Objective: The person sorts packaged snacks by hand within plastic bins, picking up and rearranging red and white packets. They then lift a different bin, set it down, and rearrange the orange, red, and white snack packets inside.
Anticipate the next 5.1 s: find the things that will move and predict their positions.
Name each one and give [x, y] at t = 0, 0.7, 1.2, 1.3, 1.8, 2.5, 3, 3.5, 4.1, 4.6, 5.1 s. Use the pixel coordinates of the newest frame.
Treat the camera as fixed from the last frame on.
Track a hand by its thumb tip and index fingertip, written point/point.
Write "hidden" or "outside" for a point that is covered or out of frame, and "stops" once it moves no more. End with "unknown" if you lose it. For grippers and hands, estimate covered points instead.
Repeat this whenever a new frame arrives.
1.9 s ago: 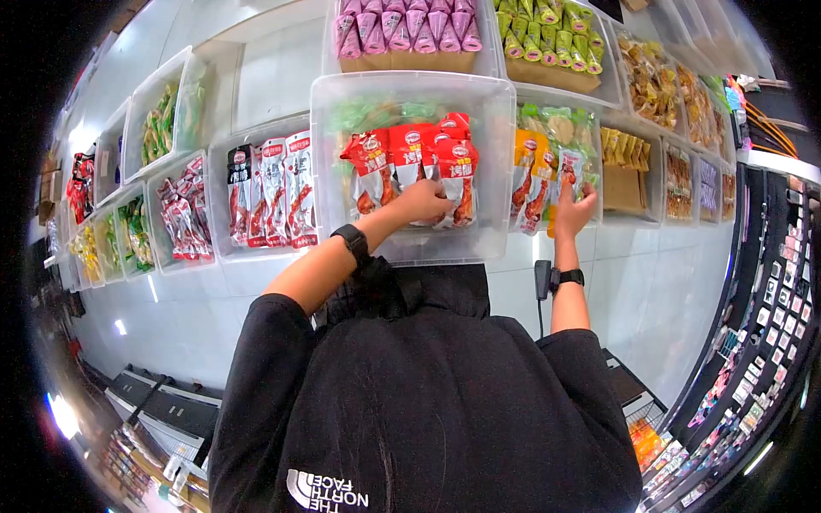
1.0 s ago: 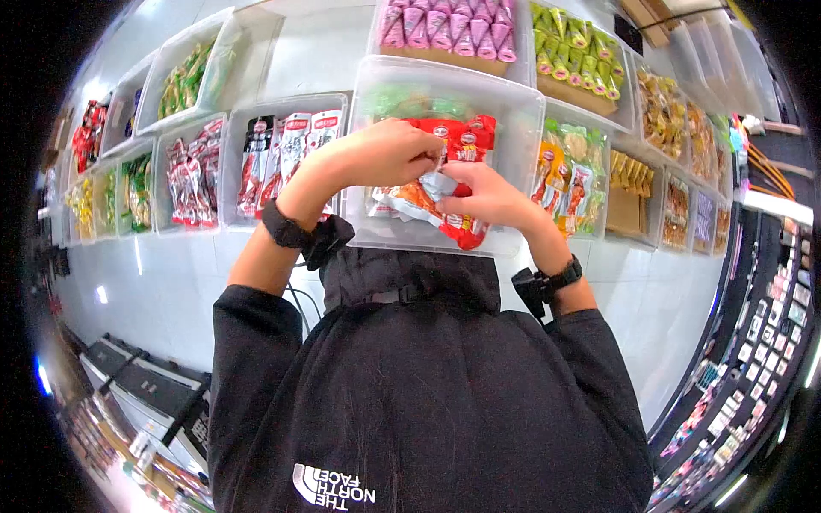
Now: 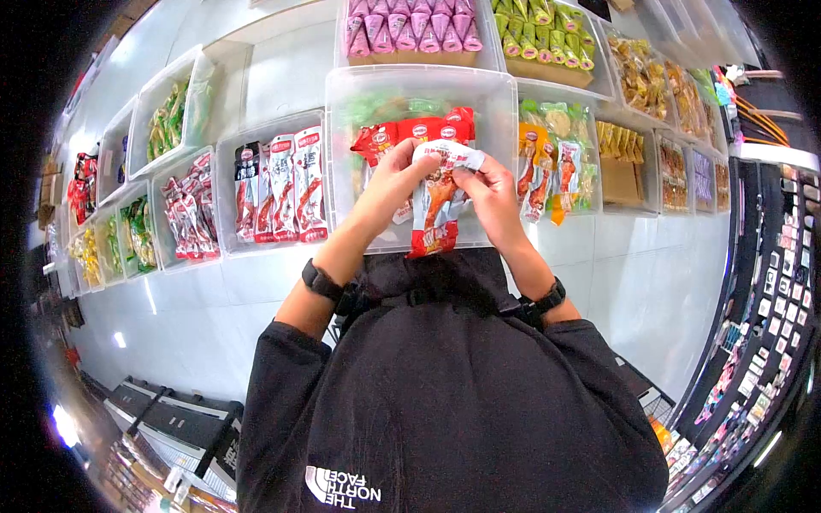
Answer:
red and white snack packet: [439, 199] [547, 175] [551, 175] [551, 174] [558, 175] stops
left hand: [440, 156]/[440, 150] [414, 152]/[398, 128] [384, 177]/[362, 152] [384, 179]/[367, 154] [392, 171]/[383, 152] [402, 177]/[395, 154] [602, 287]/[602, 249] [589, 320]/[591, 306] [590, 329]/[597, 305] [577, 324]/[579, 298] [438, 183]/[429, 182]
right hand: [459, 164]/[452, 153] [550, 178]/[557, 155] [555, 172]/[559, 162] [557, 171]/[564, 162] [562, 167]/[573, 160] [583, 161]/[588, 162] [728, 141]/[736, 141] unknown

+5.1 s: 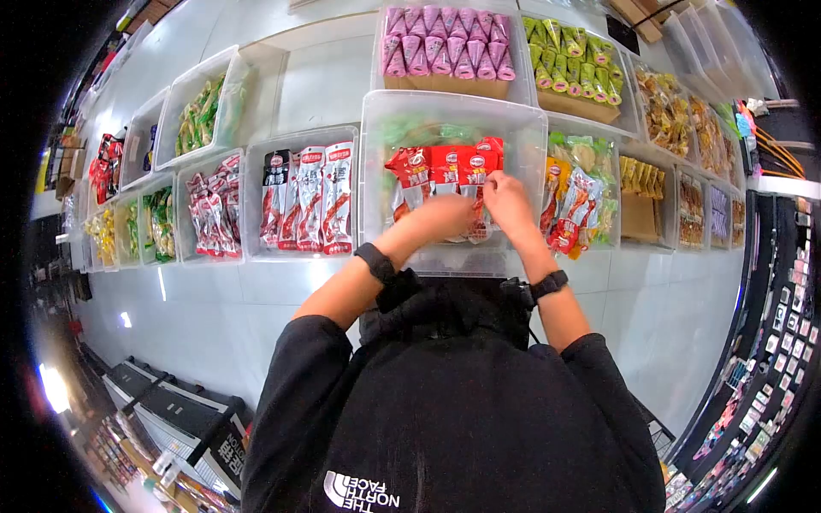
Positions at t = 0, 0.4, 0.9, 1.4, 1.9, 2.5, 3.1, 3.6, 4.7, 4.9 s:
red and white snack packet: [475, 183] [474, 191] [531, 181] [576, 191] [578, 195] [587, 191] [543, 195] [539, 189] [545, 202] [573, 194]
left hand: [465, 210]/[455, 208] [462, 192]/[450, 185] [512, 191]/[508, 187] [436, 195]/[422, 187] [450, 195]/[442, 183] [539, 214]/[532, 206] [505, 211]/[490, 215] [495, 221]/[490, 215] [494, 218]/[500, 222] [469, 198]/[473, 195]
right hand: [485, 183]/[490, 174] [480, 190]/[495, 175] [547, 202]/[555, 182] [583, 190]/[597, 183] [578, 200]/[590, 196] [567, 209]/[572, 185] [532, 205]/[536, 190] [525, 202]/[529, 189] [559, 207]/[544, 211] [589, 202]/[580, 203]

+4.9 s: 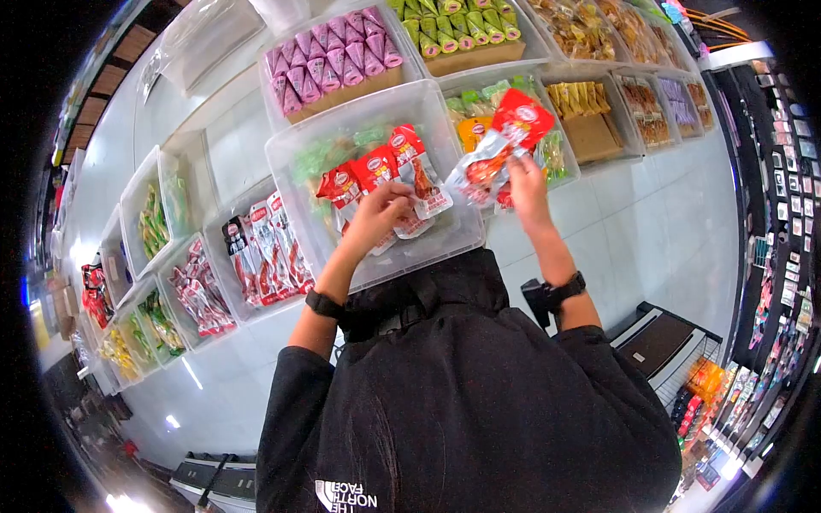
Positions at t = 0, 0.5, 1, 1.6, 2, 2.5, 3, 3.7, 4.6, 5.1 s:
red and white snack packet: [500, 147] [512, 141] [499, 136] [509, 175] stops
red and white snack packet: [382, 177] [382, 177] [374, 188] [358, 191] [422, 166] [493, 173] [522, 132] [507, 139] stops
red and white snack packet: [418, 171] [418, 171] [418, 171] [418, 171] [418, 171] [418, 171] [418, 171] [418, 167] [381, 197] [368, 237]
left hand: [398, 194]/[403, 190] [377, 202]/[372, 196] [375, 178]/[365, 175] [370, 174]/[361, 170] [407, 215]/[401, 207] [448, 216]/[438, 224] [390, 179]/[393, 177] [390, 151]/[380, 155] [382, 151]/[375, 152] [362, 185]/[350, 187]
right hand: [519, 149]/[512, 153] [524, 131]/[529, 133] [506, 133]/[506, 123] [386, 190]/[388, 171] [424, 164]/[429, 153] [493, 159]/[489, 155] [517, 121]/[527, 114] [504, 123]/[516, 106] [420, 189]/[423, 151] [416, 235]/[406, 212]

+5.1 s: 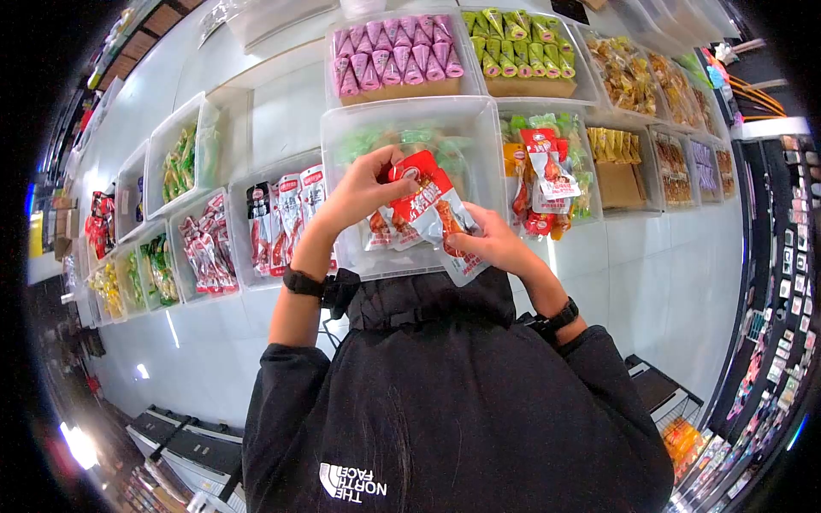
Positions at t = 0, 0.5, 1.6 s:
red and white snack packet: [439, 215] [449, 213] [451, 253]
left hand: [411, 178]/[398, 178] [418, 166]/[410, 168] [445, 190]/[442, 187]
right hand: [451, 236]/[443, 214] [453, 233]/[454, 213] [460, 258]/[456, 240]

